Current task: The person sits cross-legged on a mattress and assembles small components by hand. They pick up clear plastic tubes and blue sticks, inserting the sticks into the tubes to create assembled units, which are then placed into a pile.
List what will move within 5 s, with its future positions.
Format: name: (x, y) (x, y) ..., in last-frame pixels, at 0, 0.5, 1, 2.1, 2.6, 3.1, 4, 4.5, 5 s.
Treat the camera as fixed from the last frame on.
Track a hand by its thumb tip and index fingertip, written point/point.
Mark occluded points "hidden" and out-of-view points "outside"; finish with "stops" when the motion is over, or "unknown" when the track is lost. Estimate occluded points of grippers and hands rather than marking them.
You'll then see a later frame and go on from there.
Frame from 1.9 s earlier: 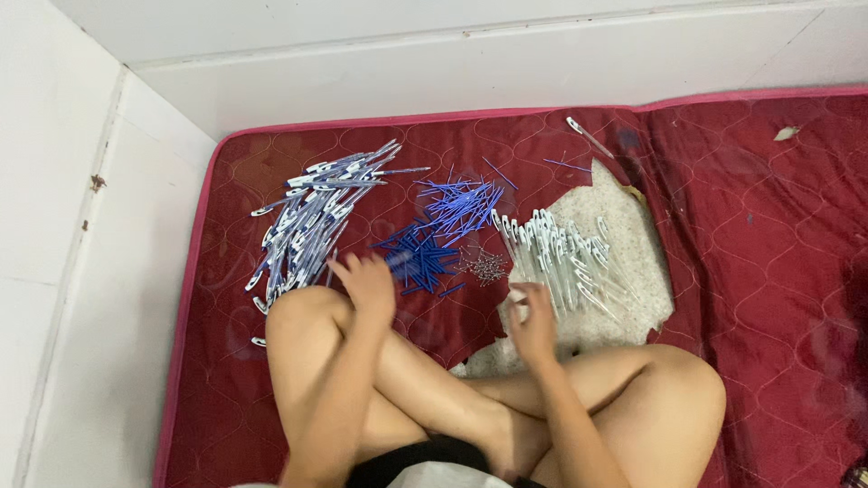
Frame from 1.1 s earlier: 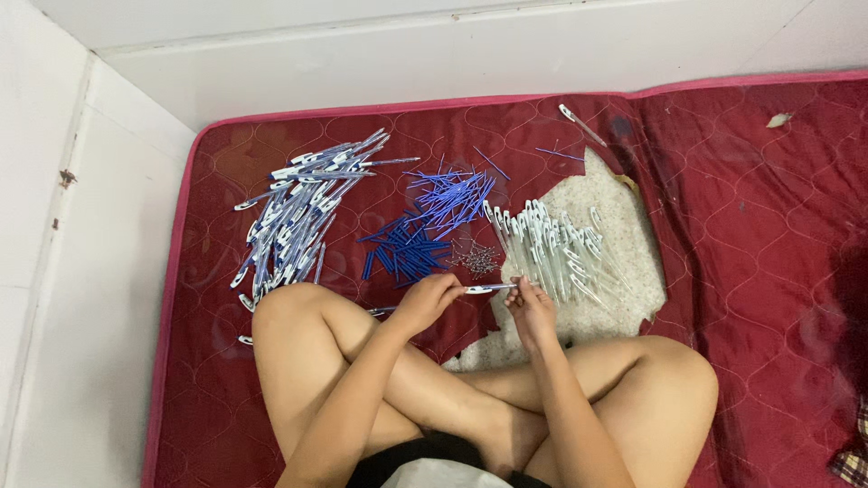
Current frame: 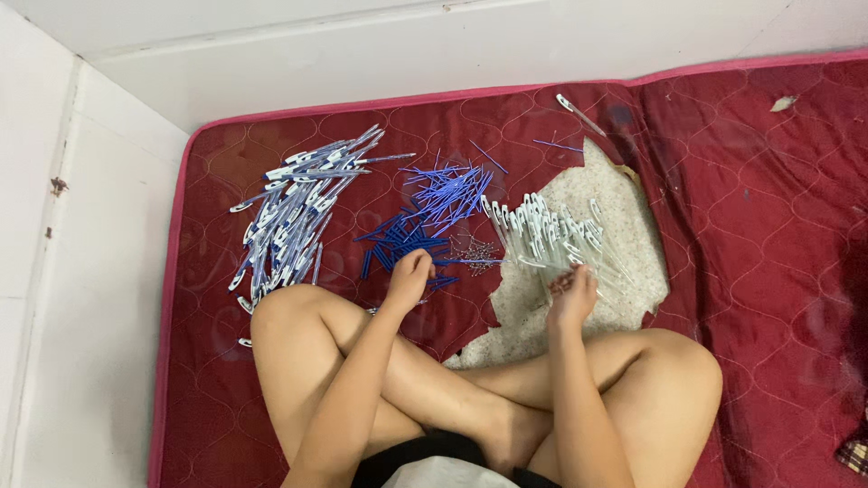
clear pen barrel with white clip: (549, 266) (581, 264) hidden hidden hidden hidden hidden hidden hidden
clear pen barrel with white clip: (373, 310) (373, 310) (373, 310) (373, 310) (373, 310) (501, 327) (467, 306) (484, 299) (526, 288)
thin blue refill stick: (467, 262) (452, 259) (443, 263) hidden hidden hidden hidden hidden hidden
left hand: (428, 257)/(434, 271) (417, 257)/(417, 267) (416, 254)/(419, 264) (438, 198)/(424, 180) (384, 298)/(388, 296) (464, 310)/(464, 306) (453, 272)/(433, 285) (440, 261)/(430, 278) (395, 259)/(395, 265)
right hand: (590, 264)/(573, 267) (567, 258)/(580, 254) (471, 272)/(472, 259) (503, 267)/(511, 261) (540, 264)/(545, 256) (476, 297)/(483, 278) (471, 297)/(465, 298) (476, 291)/(476, 284) (517, 282)/(520, 275)

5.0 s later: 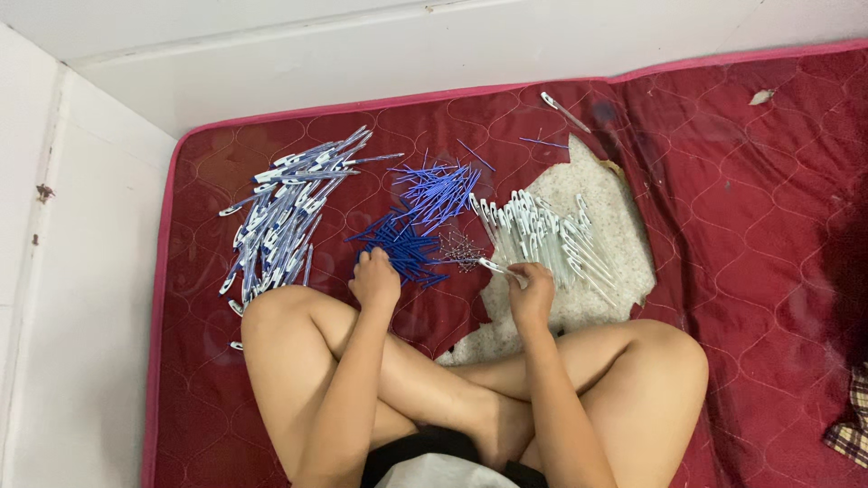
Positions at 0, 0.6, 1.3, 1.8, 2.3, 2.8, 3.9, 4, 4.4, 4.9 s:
clear pen barrel with white clip: (505, 271) (505, 274) (556, 257) hidden hidden hidden hidden hidden hidden hidden
clear pen barrel with white clip: hidden hidden hidden hidden (299, 258) (479, 288) (522, 265) (523, 266) (505, 267) (572, 268)
thin blue refill stick: (434, 263) (464, 255) hidden hidden hidden hidden hidden hidden hidden hidden
thin blue refill stick: hidden hidden hidden hidden hidden hidden (445, 257) (445, 257) (429, 249) (418, 203)
left hand: (385, 256)/(385, 262) (469, 265)/(470, 260) (451, 232)/(449, 232) (343, 230)/(338, 230) (303, 288)/(289, 269) (466, 297)/(468, 290) (400, 258)/(404, 258) (399, 258)/(402, 259) (389, 258)/(391, 258) (395, 195)/(394, 212)
right hand: (506, 275)/(508, 269) (506, 278)/(509, 271) (550, 258)/(552, 244) (558, 258)/(564, 245) (559, 264)/(563, 252) (476, 274)/(472, 281) (547, 260)/(536, 263) (547, 261)/(537, 264) (504, 261)/(504, 259) (563, 259)/(570, 252)

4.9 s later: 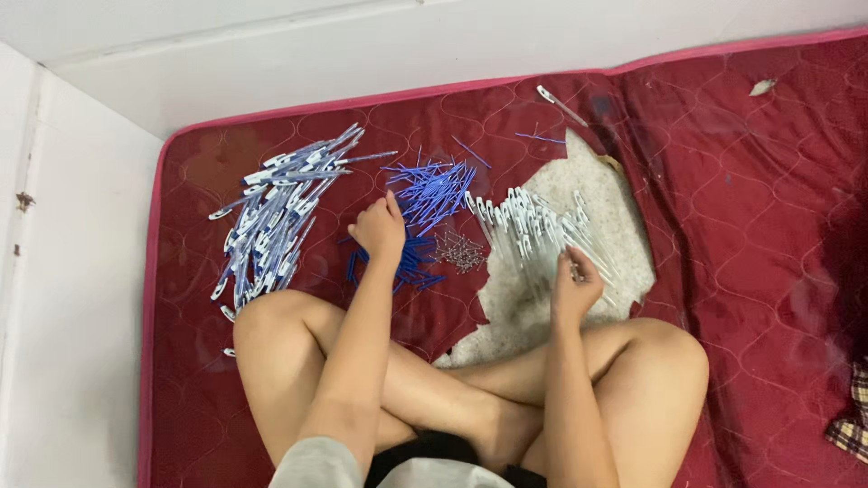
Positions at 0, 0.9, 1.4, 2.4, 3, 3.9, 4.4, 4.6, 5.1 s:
clear pen barrel with white clip: hidden hidden (303, 241) (481, 273) (509, 260) (544, 262) hidden hidden hidden
thin blue refill stick: hidden hidden hidden hidden (450, 258) (415, 203) hidden hidden hidden
left hand: (390, 193)/(389, 210) (371, 229)/(368, 224) (283, 247)/(283, 247) (460, 282)/(447, 290) (410, 248)/(419, 270) (393, 201)/(393, 214) (375, 212)/(366, 220) (353, 244)/(333, 232) (294, 238)/(287, 249)
right hand: (562, 254)/(569, 246) (549, 259)/(559, 252) (560, 257)/(566, 252) (508, 256)/(500, 264) (548, 250)/(532, 256) (541, 254)/(537, 252) (563, 264)/(572, 255) (568, 264)/(578, 258) (553, 266)/(560, 259)

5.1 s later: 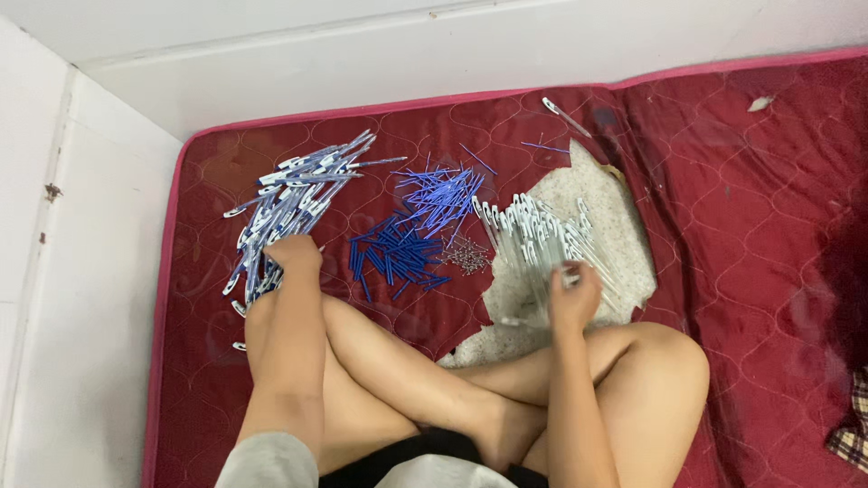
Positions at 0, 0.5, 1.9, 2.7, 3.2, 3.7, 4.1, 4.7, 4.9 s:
clear pen barrel with white clip: (316, 253) (324, 254) (482, 255) (528, 249) (509, 255) (553, 263) hidden hidden hidden
clear pen barrel with white clip: (523, 323) (517, 342) hidden (518, 322) stops
thin blue refill stick: hidden hidden hidden (458, 244) (430, 246) (424, 201) hidden hidden hidden
left hand: (305, 235)/(297, 246) (322, 216)/(318, 215) (451, 251)/(450, 271) (414, 243)/(418, 250) (390, 240)/(393, 250) (409, 191)/(405, 194) (399, 233)/(397, 226) (302, 263)/(298, 258) (302, 259)/(298, 253)
right hand: (557, 270)/(565, 264) (519, 332)/(518, 323) (495, 249)/(487, 254) (545, 244)/(537, 246) (518, 246)/(515, 249) (541, 255)/(546, 243) (558, 272)/(555, 265) (564, 271)/(566, 262) (534, 279)/(532, 269)

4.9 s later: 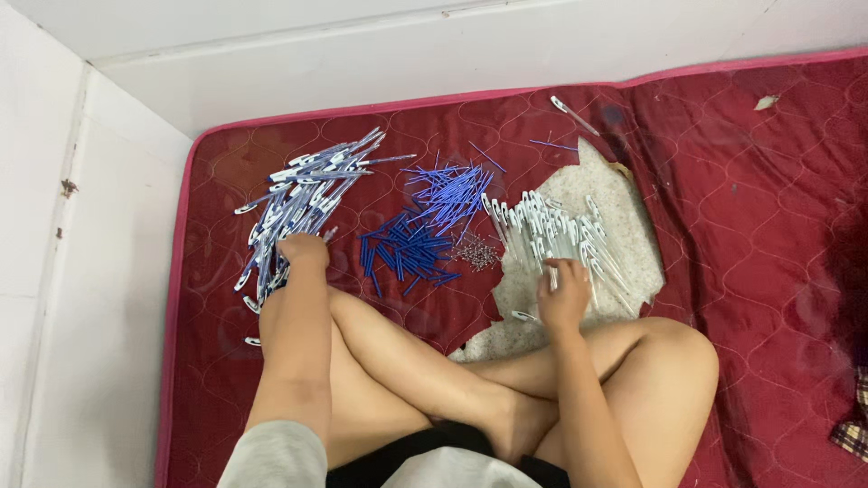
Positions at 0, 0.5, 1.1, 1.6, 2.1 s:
clear pen barrel with white clip: (327, 239) (478, 275) (506, 274) (498, 268) (532, 253)
assembled pen with white clip: hidden (466, 284) (456, 299) stops
left hand: (314, 254)/(309, 248) (468, 292)/(472, 281) (478, 280)/(478, 278) (466, 263)/(460, 283) (422, 245)/(425, 249)
right hand: (546, 274)/(544, 263) (486, 275)/(482, 272) (537, 261)/(524, 265) (526, 260)/(512, 260) (573, 255)/(557, 251)

